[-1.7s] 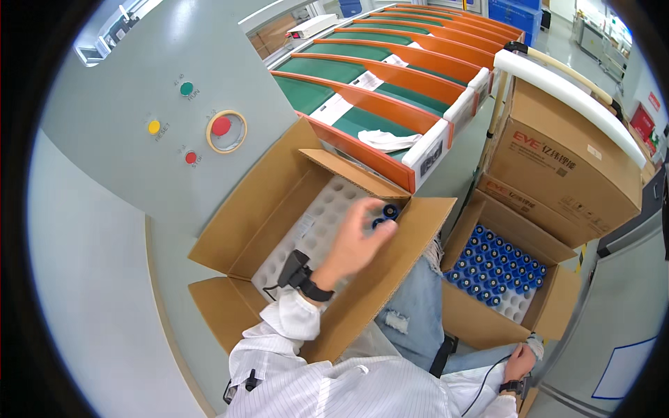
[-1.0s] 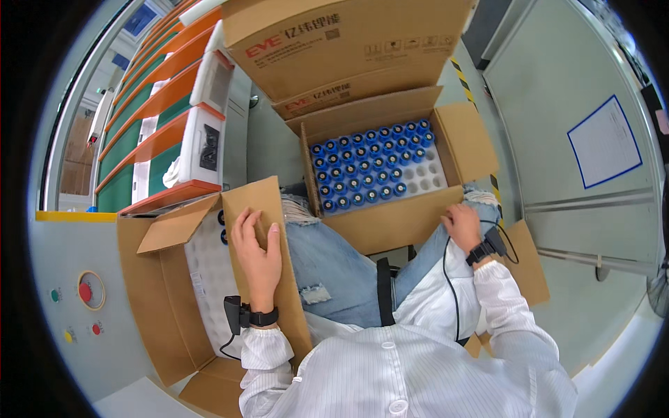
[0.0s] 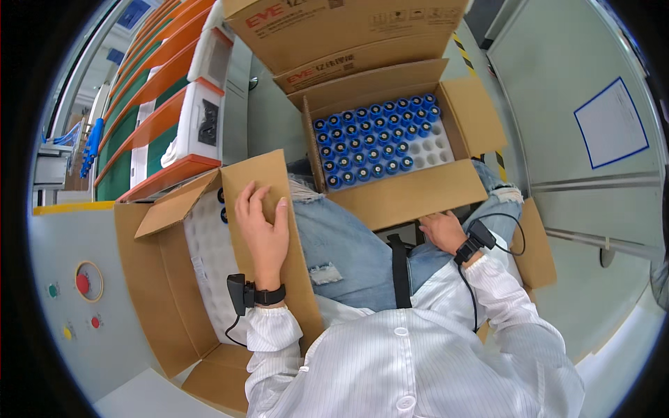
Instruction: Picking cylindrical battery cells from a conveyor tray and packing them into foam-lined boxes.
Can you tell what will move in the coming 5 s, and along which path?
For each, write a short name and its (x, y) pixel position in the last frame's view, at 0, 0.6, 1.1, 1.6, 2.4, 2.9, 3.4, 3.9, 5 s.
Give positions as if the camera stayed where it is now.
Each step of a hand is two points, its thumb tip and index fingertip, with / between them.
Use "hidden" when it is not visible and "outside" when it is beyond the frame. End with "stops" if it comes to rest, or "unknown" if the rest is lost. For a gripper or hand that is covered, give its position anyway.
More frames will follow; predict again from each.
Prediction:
small white paper label: (199, 270) (199, 270) (199, 270) (199, 270) (199, 270) (199, 270) (199, 270) (197, 257) (218, 199)
left hand: (281, 203)/(267, 191) (289, 206)/(273, 193) (284, 202)/(269, 189) (298, 210)/(281, 198) (311, 220)/(298, 209) (236, 246)/(227, 242) (206, 261)/(203, 260) (202, 248)/(199, 250) (226, 201)/(222, 197)
right hand: (423, 230)/(421, 220) (421, 162)/(418, 162) (418, 181)/(424, 178) (411, 228)/(422, 228) (411, 204)/(417, 209) (410, 208)/(415, 212) (413, 208)/(418, 211) (418, 211)/(423, 214) (414, 210)/(418, 212)

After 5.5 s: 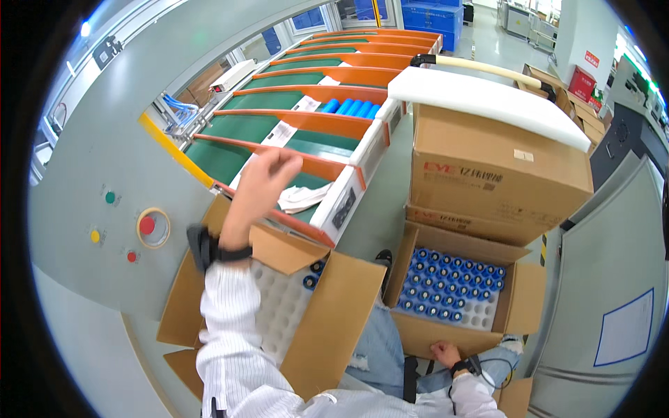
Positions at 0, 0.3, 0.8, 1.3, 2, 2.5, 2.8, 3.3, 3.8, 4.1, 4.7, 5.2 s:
blue cylindrical battery cell: (329, 108) (329, 108) (331, 110) (326, 150) (464, 306) (462, 297) (468, 302) (476, 301) (476, 301) (476, 301) hidden hidden
blue cylindrical battery cell: (344, 108) (344, 108) (338, 117) (366, 162) (494, 306) (493, 295) (501, 291) stops
blue cylindrical battery cell: (354, 109) (354, 109) (354, 109) (354, 109) (354, 109) (354, 109) (354, 109) (354, 109) (367, 123) (346, 111) (375, 261) (470, 310)
blue cylindrical battery cell: (364, 110) (364, 110) (364, 110) (364, 110) (364, 110) (364, 110) (364, 110) (364, 110) (358, 110) (356, 110) (417, 256) (507, 328)
left hand: (297, 165)/(297, 164) (332, 117)/(329, 112) (335, 115)/(322, 116) (318, 166)/(336, 159) (456, 317)/(456, 306) (464, 304)/(463, 302) (463, 309)/(465, 298) (383, 83)/(376, 93) (351, 124)/(346, 121) (363, 113)/(350, 117) (384, 270)/(395, 267) (469, 324)/(459, 315)
right hand: (432, 347)/(434, 349) (435, 352)/(434, 355) (431, 363)/(433, 357) (422, 323)/(412, 317) (484, 316)/(494, 314) (487, 308)/(495, 300) (492, 299)/(497, 290) (459, 326)/(460, 324) (458, 339)/(460, 336) (461, 340)/(464, 336) (450, 321)/(442, 299) (505, 330)/(506, 331)

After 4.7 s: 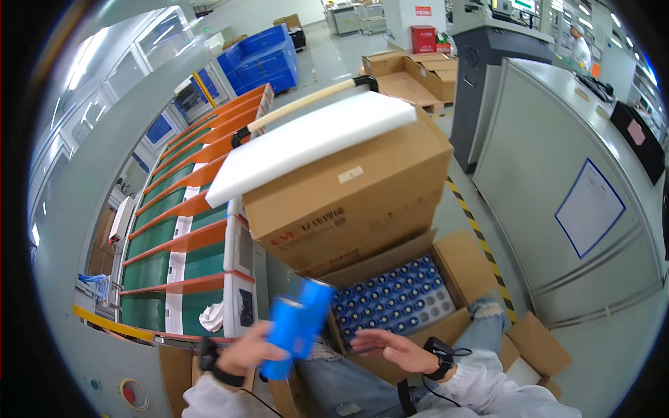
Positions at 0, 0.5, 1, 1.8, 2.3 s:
blue cylindrical battery cell: (281, 339) (416, 313) (421, 305) (427, 300) (433, 298)
blue cylindrical battery cell: (309, 318) (465, 302) (433, 298) (440, 294) (444, 293)
left hand: (282, 347)/(297, 336) (419, 328)/(407, 325) (426, 313)/(418, 304) (428, 309)/(425, 293) (236, 251)/(237, 255)
right hand: (381, 347)/(363, 333) (461, 307)/(465, 306) (442, 307)/(445, 299) (441, 303)/(441, 290) (436, 317)/(438, 302)

